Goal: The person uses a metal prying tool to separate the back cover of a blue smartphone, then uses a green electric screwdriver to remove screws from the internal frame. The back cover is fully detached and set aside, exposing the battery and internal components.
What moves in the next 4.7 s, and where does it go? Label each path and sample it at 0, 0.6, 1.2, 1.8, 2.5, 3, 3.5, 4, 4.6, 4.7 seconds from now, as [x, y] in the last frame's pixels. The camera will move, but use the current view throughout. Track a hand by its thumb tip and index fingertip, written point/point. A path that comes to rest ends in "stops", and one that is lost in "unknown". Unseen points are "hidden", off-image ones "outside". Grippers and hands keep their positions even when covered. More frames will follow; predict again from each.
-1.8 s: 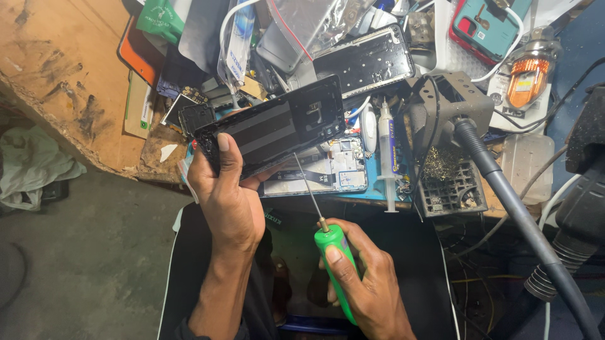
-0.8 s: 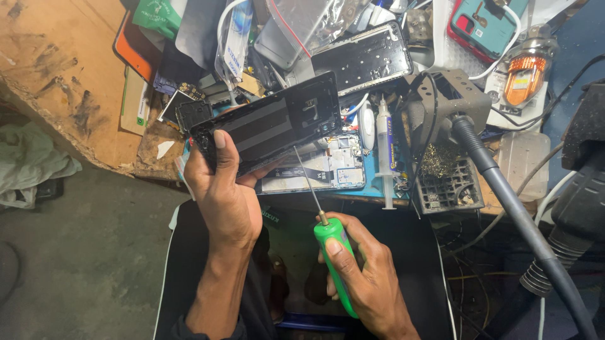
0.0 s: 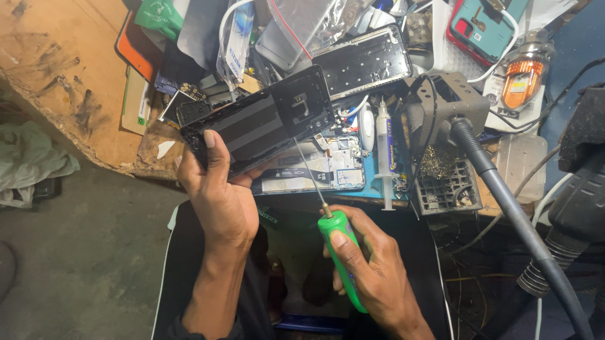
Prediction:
black phone back cover: [258, 124] [245, 114] [244, 112] [246, 116] [248, 117] [251, 118] [252, 117] [253, 116] stops
green electric screwdriver: [337, 237] [323, 232] [320, 230] [320, 232] [322, 232] [316, 237] [317, 237] [316, 238] [322, 233] [321, 235]
left hand: [208, 130]/[226, 111] [192, 124]/[208, 105] [194, 124]/[199, 99] [198, 124]/[210, 105] [200, 126]/[216, 108] [202, 125]/[216, 106] [202, 126]/[218, 108] [205, 124]/[221, 105] stops
right hand: [334, 232]/[323, 213] [315, 227]/[307, 208] [312, 225]/[306, 207] [312, 227]/[306, 208] [313, 227]/[308, 209] [305, 233]/[302, 215] [305, 233]/[301, 211] [304, 237]/[300, 216] [312, 230]/[307, 212] [309, 232]/[305, 208]

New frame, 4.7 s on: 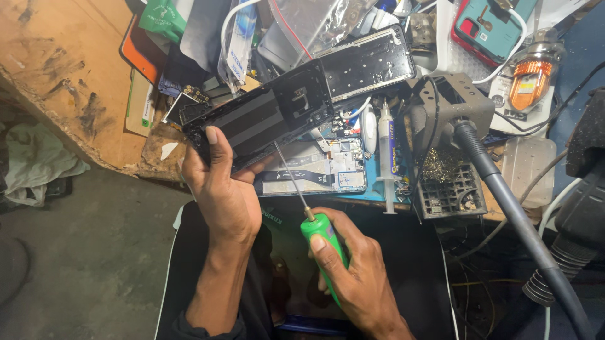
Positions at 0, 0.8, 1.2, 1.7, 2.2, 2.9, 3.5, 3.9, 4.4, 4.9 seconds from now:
black phone back cover: [259, 119] [264, 112] [266, 111] stops
green electric screwdriver: [323, 239] [326, 237] [323, 239] [320, 239] [322, 240] [318, 242] [317, 243] stops
left hand: [211, 128]/[225, 110] [215, 124]/[226, 104] [220, 123]/[222, 100] [220, 124]/[222, 102] [220, 122]/[232, 106] [217, 123]/[227, 101] [217, 124]/[224, 104] [221, 123]/[238, 108] [222, 125]/[236, 107] [220, 125]/[232, 107]
right hand: [311, 236]/[308, 211] [315, 235]/[312, 215] [312, 237]/[310, 217] [309, 236]/[307, 216] [310, 238]/[308, 216] [305, 242]/[304, 214] [304, 244]/[301, 217] [302, 245]/[300, 219] stops

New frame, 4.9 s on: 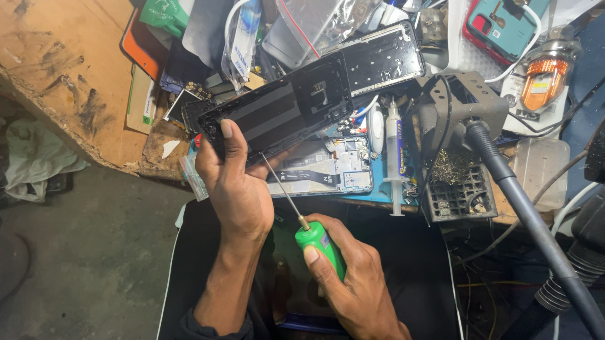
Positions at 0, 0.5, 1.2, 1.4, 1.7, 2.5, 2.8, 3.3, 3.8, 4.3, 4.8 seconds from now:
left hand: [225, 123]/[237, 104] [226, 122]/[237, 101] [224, 124]/[238, 104] [223, 123]/[235, 104] [220, 123]/[231, 102] [221, 123]/[228, 104] [218, 122]/[222, 99] [221, 122]/[232, 101] [222, 123]/[227, 97] [231, 123]/[239, 103] [221, 124]/[229, 100]

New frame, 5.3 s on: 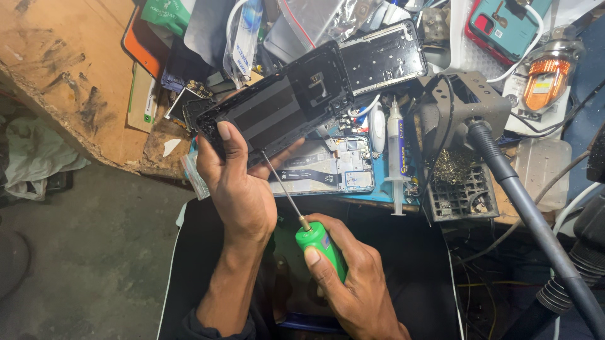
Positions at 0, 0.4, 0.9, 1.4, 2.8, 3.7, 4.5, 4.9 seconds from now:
black phone back cover: [275, 107] [277, 108] [285, 111] [282, 106] [282, 106] [284, 106] [290, 108] [279, 105]
left hand: [221, 124]/[230, 99] [224, 123]/[230, 100] [234, 122]/[241, 100] [229, 125]/[238, 97] [228, 124]/[236, 97] [229, 125]/[238, 97] [235, 128]/[245, 99] [223, 127]/[230, 97]

